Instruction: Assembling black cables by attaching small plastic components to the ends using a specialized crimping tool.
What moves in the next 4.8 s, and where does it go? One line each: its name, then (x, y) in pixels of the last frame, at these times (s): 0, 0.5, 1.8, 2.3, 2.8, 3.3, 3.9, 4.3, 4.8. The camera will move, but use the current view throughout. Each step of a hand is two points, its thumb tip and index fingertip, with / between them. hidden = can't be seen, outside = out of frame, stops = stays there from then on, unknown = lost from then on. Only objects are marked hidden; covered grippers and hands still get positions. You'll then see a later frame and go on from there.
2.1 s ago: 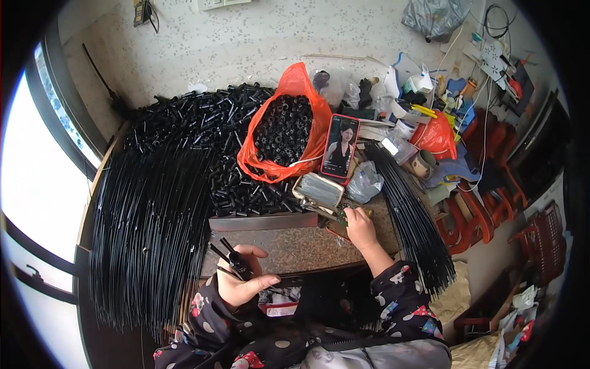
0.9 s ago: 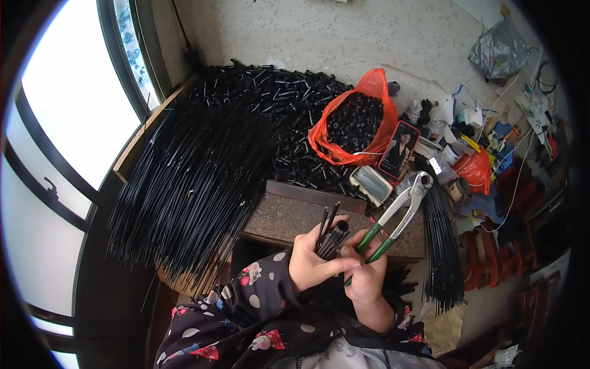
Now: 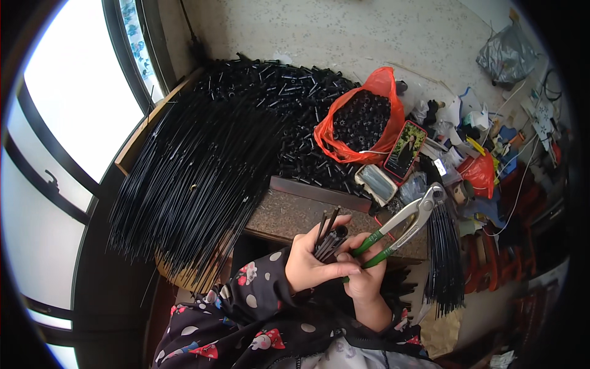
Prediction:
green-handled pincers: (402, 227) (404, 235) (340, 270) (331, 263) (355, 225) (364, 232) (360, 224) stops
bundle of black ribs: (329, 242) (332, 245) (295, 226) (278, 222) (283, 223) (249, 234) (341, 267) (344, 248) (354, 237)
left hand: (356, 270)/(345, 215) (354, 270)/(336, 214) (322, 246)/(310, 232) (323, 249)/(307, 231) (316, 238)/(310, 227) (148, 180)/(166, 193) (297, 274)/(302, 284) (346, 255)/(345, 240) (340, 147)/(340, 139)
right hand: (341, 256)/(354, 243) (341, 256)/(354, 244) (345, 297)/(333, 281) (334, 284)/(331, 256) (360, 248)/(368, 239) (365, 251)/(379, 235) (397, 253)/(387, 243) (353, 252)/(358, 242) (383, 220)/(378, 217)

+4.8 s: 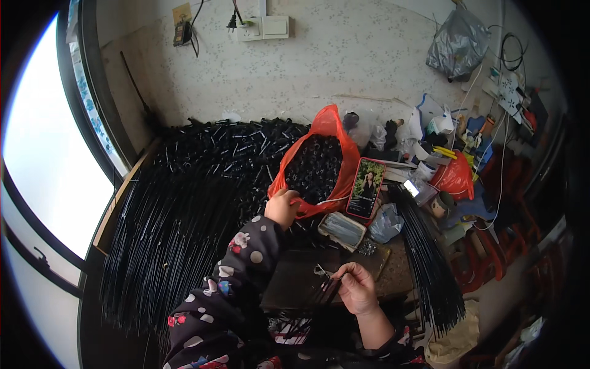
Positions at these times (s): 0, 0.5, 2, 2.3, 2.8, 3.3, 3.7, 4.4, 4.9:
green-handled pincers: (325, 274) (325, 274) (325, 274) (325, 274) (325, 274) (325, 274) (325, 274) (325, 274) (339, 283)
bundle of black ribs: (318, 297) (329, 298) (275, 342) (278, 340) (312, 309) (300, 318) (302, 329) (277, 318) (267, 316)
black plastic ring cap: hidden hidden (289, 321) (295, 324) (318, 297) (304, 307) (303, 324) (277, 314) (266, 313)
left hand: (297, 202)/(296, 194) (293, 189)/(291, 184) (278, 317)/(287, 315) (281, 329)/(290, 327) (305, 305)/(301, 301) (310, 320)/(298, 307) (292, 335)/(314, 322) (274, 322)/(284, 311) (286, 318)/(282, 321)
right hand: (346, 275)/(340, 273) (344, 280)/(338, 275) (303, 323)/(305, 309) (302, 328)/(299, 313) (320, 305)/(318, 288) (312, 311)/(312, 296) (298, 341)/(308, 291) (293, 323)/(297, 313) (356, 306)/(354, 293)

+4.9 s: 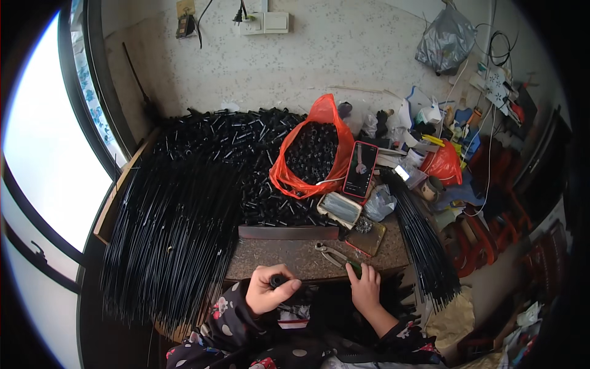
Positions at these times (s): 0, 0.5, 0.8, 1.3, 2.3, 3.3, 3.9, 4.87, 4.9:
green-handled pincers: (339, 258) (312, 281) (301, 300) (312, 279) (307, 292) (363, 226) (366, 213) (378, 268) (377, 257)
bundle of black ribs: (278, 283) (255, 269) (248, 282) (248, 269) (261, 270) (284, 272) (283, 270) (309, 285) (307, 285)
black plastic ring cap: (277, 280) (254, 265) (247, 279) (247, 265) (259, 266) (282, 270) (281, 267) (310, 280) (307, 282)
left hand: (297, 283)/(293, 287) (239, 247)/(269, 246) (231, 264)/(270, 261) (262, 260)/(273, 254) (298, 292)/(284, 256) (310, 271)/(303, 258) (309, 272)/(305, 258) (338, 295)/(326, 253) (336, 299)/(330, 255)
right hand: (356, 281)/(354, 267) (330, 310)/(337, 303) (335, 317)/(327, 315) (326, 304)/(326, 296) (315, 315)/(313, 299) (366, 235)/(371, 226) (366, 228)/(371, 221) (318, 285)/(333, 270) (315, 287)/(333, 268)

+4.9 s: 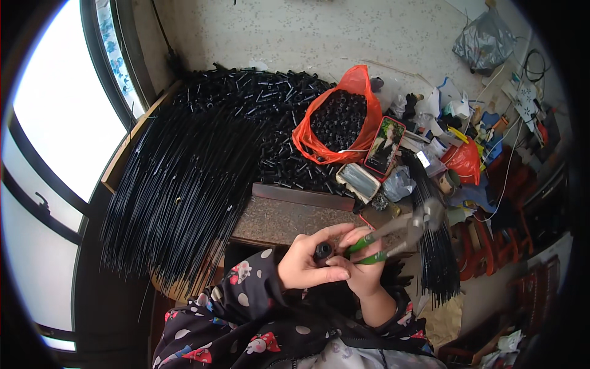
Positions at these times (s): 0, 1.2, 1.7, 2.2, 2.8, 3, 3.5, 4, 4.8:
green-handled pincers: (396, 236) (324, 258) (328, 239) (332, 229) (349, 232) stops
bundle of black ribs: (323, 254) (277, 231) (280, 232) (247, 219) (456, 186) (432, 210) (432, 219) hidden hidden
black plastic ring cap: (323, 250) (275, 227) (279, 228) (244, 216) (445, 132) hidden hidden hidden hidden
left hand: (349, 273)/(350, 225) (313, 236)/(301, 209) (306, 229)/(297, 197) (259, 215)/(270, 194) (271, 203)/(280, 188) (273, 216)/(271, 199) (263, 214)/(259, 201) (173, 185)/(172, 186) (171, 177)/(163, 178)
right hand: (329, 257)/(351, 240) (327, 284)/(324, 256) (334, 266)/(335, 241) (334, 247)/(348, 233) (460, 227)/(468, 220) (432, 232)/(440, 226) (386, 212)/(382, 210) (385, 214)/(382, 213) unknown

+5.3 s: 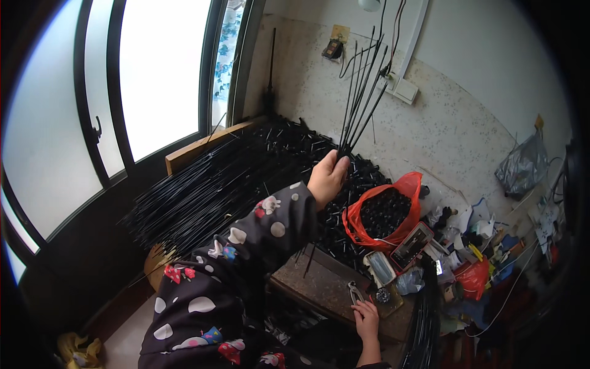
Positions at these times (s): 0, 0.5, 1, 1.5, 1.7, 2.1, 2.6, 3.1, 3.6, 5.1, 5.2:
bundle of black ribs: (345, 148) (357, 210) (368, 216) (359, 234) (362, 233) (368, 237) (363, 228) (363, 224) (336, 277) (331, 270) (333, 267)
few thin black ribs: hidden hidden hidden hidden (210, 172) (196, 126) (337, 212) hidden hidden hidden hidden
left hand: (348, 159)/(348, 165) (363, 227)/(364, 221) (222, 204)/(220, 203) (222, 199)/(221, 198) (206, 185)/(203, 185) (181, 144)/(172, 153) (343, 244)/(349, 248) (367, 246)/(373, 248) (319, 318)/(328, 315) (316, 311)/(326, 306) (317, 310)/(333, 303)
right hand: (356, 311)/(354, 306) (320, 289)/(342, 265) (352, 286)/(346, 283) (346, 301)/(342, 298) (344, 305)/(339, 302) (346, 304)/(341, 301) (332, 291)/(341, 280) (321, 313)/(320, 310) (359, 253)/(334, 257) (330, 294)/(325, 289) (329, 292)/(332, 286)

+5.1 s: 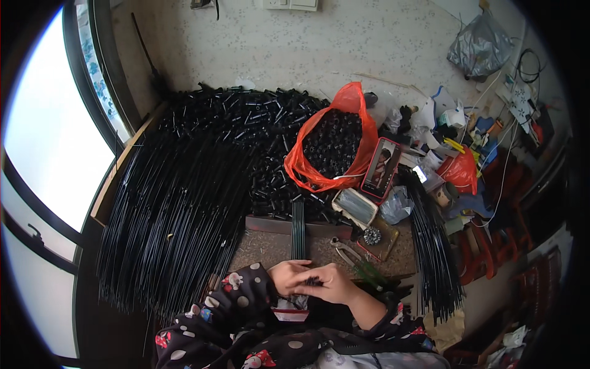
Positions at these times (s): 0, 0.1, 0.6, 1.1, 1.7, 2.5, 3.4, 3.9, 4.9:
bundle of black ribs: (299, 242) (299, 238) (300, 242) (299, 241) (305, 234) (308, 229) (296, 233) (297, 232) (295, 222)
thin metal wire: hidden hidden hidden hidden hidden hidden (331, 263) (321, 265) (306, 270)
left hand: (308, 287)/(315, 277) (308, 287)/(320, 273) (301, 292)/(317, 278) (304, 289)/(316, 274) (319, 285)/(328, 276) (318, 274)/(327, 265) (332, 280)/(336, 266) (329, 281)/(328, 269) (315, 285)/(315, 251)
right hand: (307, 277)/(299, 273) (306, 274)/(307, 264) (300, 298)/(293, 287) (304, 285)/(298, 267) (337, 194)/(330, 193) (352, 205)/(354, 203) (351, 273)/(341, 266) (337, 270)/(329, 264) (327, 271)/(318, 262)

